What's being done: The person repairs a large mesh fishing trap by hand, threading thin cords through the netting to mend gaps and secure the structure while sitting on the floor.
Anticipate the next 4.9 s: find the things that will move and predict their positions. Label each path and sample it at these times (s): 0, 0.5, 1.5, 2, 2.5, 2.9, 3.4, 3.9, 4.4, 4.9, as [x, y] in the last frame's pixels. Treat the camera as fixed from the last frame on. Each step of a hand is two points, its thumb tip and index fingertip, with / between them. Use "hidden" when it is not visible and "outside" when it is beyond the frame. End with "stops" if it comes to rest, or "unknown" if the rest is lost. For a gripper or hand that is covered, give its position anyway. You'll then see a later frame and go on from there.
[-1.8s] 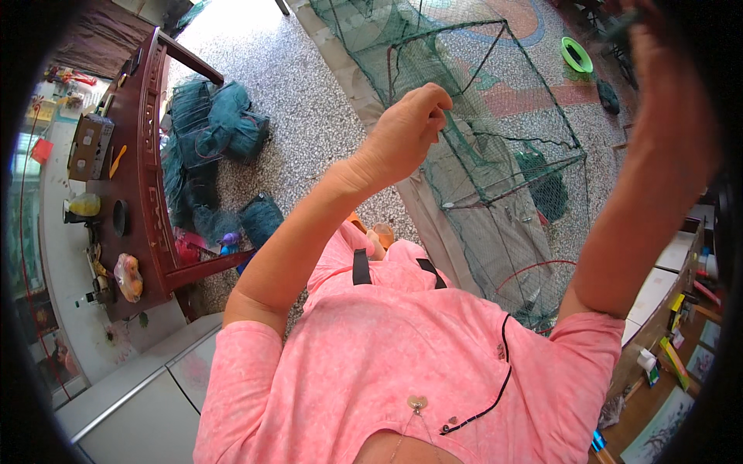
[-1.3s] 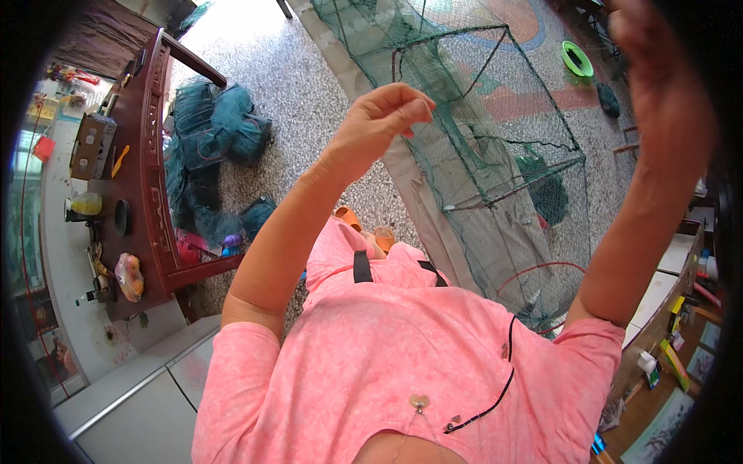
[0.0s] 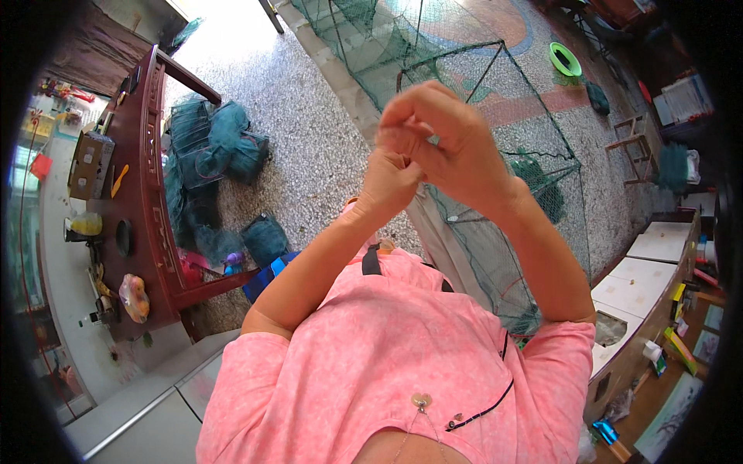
dark netting needle with metal tip: [527, 121] [617, 92] [446, 195] [445, 168] [454, 167] [462, 165] [440, 218] [398, 255] [349, 251] [365, 249]
left hand: [435, 149]/[435, 128] [443, 128]/[449, 135] [479, 132]/[472, 135] [466, 145]/[460, 147] [473, 121]/[467, 128] [440, 142]/[440, 150] [438, 142]/[450, 150] [585, 118]/[581, 124] [519, 221]/[526, 238] [515, 223]/[520, 230]

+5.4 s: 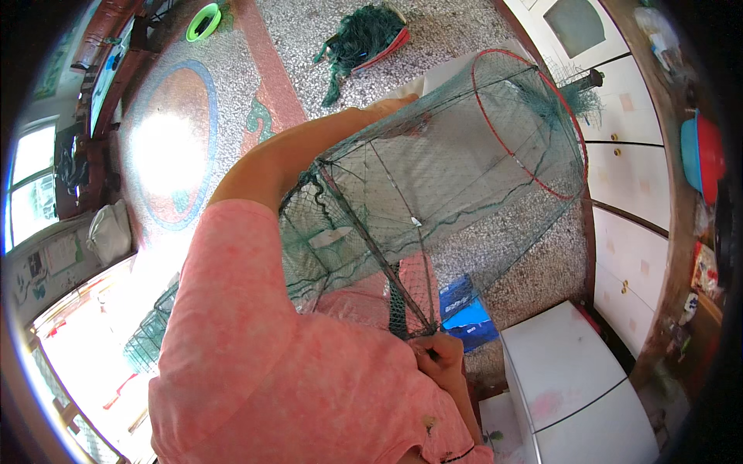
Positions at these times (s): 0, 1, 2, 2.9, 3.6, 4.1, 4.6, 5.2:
dark netting needle with metal tip: [432, 354] [430, 347] hidden hidden hidden hidden hidden [313, 305]
small silvery clip: hidden hidden [325, 371] [308, 292] [243, 307] [317, 290] [354, 283] [295, 378]
left hand: [420, 133]/[428, 117] [395, 90]/[405, 77] [328, 325]/[337, 323] [314, 275]/[317, 265] [238, 309]/[236, 304] [326, 277]/[322, 270] [364, 265]/[357, 263] [298, 325]/[300, 318]
right hand: [409, 346]/[417, 349] [406, 343]/[417, 343] [366, 261]/[402, 265] [379, 235]/[415, 244] [402, 201]/[436, 217] [374, 235]/[415, 244] [384, 287]/[415, 283] [308, 321]/[326, 297]

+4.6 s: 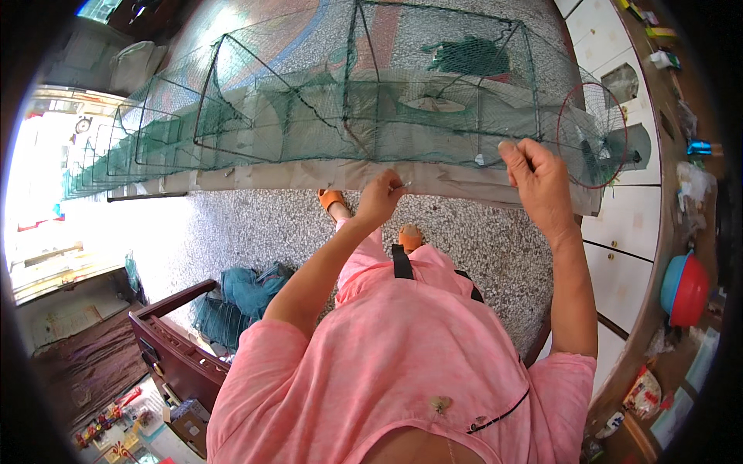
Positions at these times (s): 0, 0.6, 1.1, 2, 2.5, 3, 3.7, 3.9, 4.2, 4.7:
dark netting needle with metal tip: hidden [501, 85] [505, 81] [507, 111] [576, 134] [624, 94] [564, 141] [599, 137] [513, 159] [472, 171]
small silvery clip: [403, 186] [428, 123] [453, 121] [453, 134] [455, 139] [454, 138] hidden hidden hidden hidden
left hand: [403, 189]/[397, 184] [410, 127]/[417, 122] [439, 116]/[443, 110] [435, 135]/[448, 128] [435, 136]/[447, 130] [441, 134]/[447, 129] [450, 133]/[446, 131] [454, 136]/[453, 132] [448, 130]/[442, 130] [447, 126]/[438, 127]
right hand: [504, 147]/[515, 169] [486, 92]/[504, 93] [481, 82]/[500, 85] [485, 104]/[485, 98] [600, 104]/[577, 87] unknown

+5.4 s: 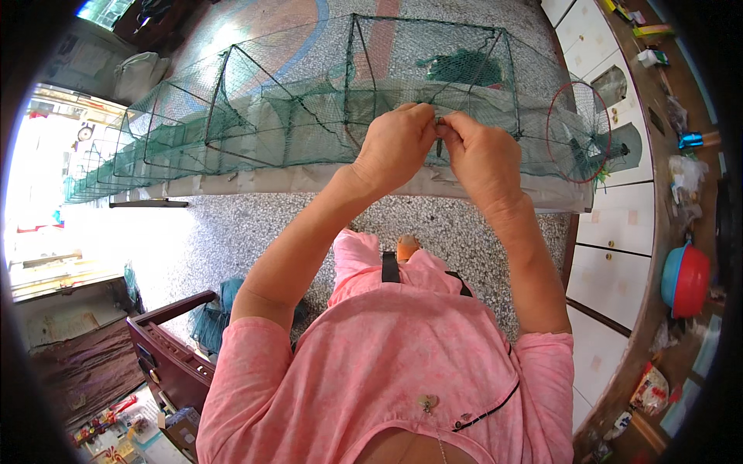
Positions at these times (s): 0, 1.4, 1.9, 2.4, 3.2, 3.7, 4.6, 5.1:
dark netting needle with metal tip: [440, 139] [304, 262] [485, 116] [461, 112] [439, 109] [424, 142] outside [447, 41]
left hand: [430, 125]/[423, 127] [433, 142]/[444, 134] [405, 171]/[411, 165] [382, 177]/[395, 183] [377, 173]/[387, 173] [389, 179]/[399, 181] [413, 129]/[416, 125] [428, 129]/[432, 117]
right hand: [445, 127]/[447, 125] [304, 277]/[284, 271] [493, 125]/[483, 107] [472, 28]/[467, 28] [436, 114]/[434, 112] [428, 152]/[424, 146] unknown

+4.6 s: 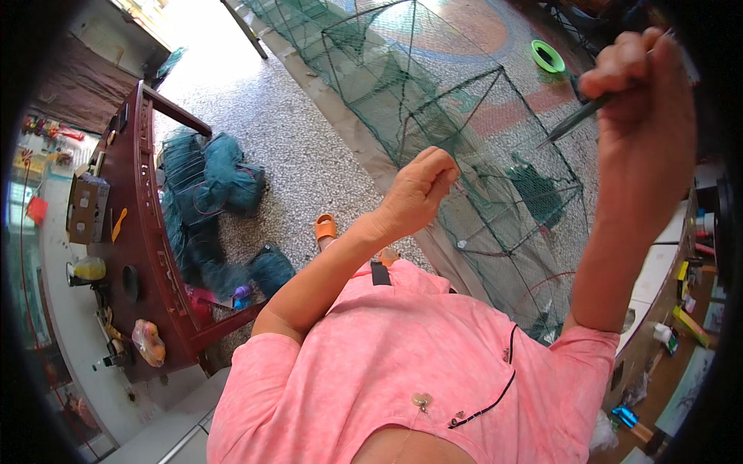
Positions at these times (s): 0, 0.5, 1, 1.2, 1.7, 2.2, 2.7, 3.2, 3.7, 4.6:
dark netting needle with metal tip: [598, 102] [530, 141] [492, 163] [489, 165] [472, 161] [509, 147] [585, 119] [685, 173] [662, 143] [468, 167]
left hand: [450, 175]/[455, 175] [458, 186]/[470, 181] [410, 162]/[416, 170] [420, 169]/[423, 177] [417, 172]/[419, 178] [432, 188]/[433, 177] [445, 171]/[452, 169] [449, 170]/[457, 160] [451, 169]/[455, 171] [426, 176]/[429, 176]
right hand: [668, 73]/[634, 42] [671, 103]/[653, 77] [490, 165]/[490, 162] [486, 165]/[485, 162] [465, 170]/[459, 161] [429, 194]/[427, 187] [604, 115]/[586, 103] unknown

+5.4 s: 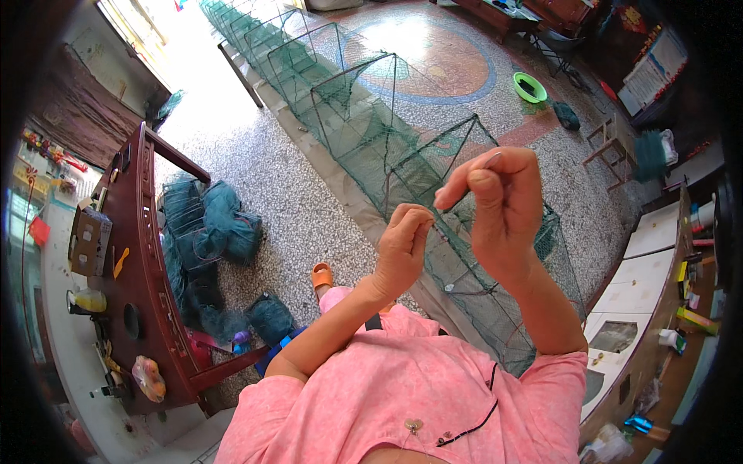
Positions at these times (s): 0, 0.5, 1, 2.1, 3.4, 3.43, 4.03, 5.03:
dark netting needle with metal tip: [470, 186] [532, 133] [581, 154] [447, 207] [450, 196] [451, 198] [440, 205] [383, 231]
left hand: [426, 222]/[430, 219] [434, 214]/[442, 207] [443, 216]/[449, 201] [397, 220]/[402, 225] [377, 195]/[383, 201] [378, 196]/[383, 203] [389, 212]/[392, 219] [407, 224]/[405, 216]
right hand: [480, 173]/[480, 165] [582, 83]/[551, 91] [659, 52]/[622, 50] [438, 216]/[439, 209] [456, 193]/[458, 189] [455, 198]/[457, 194] [440, 210]/[441, 204] [382, 225]/[388, 224]

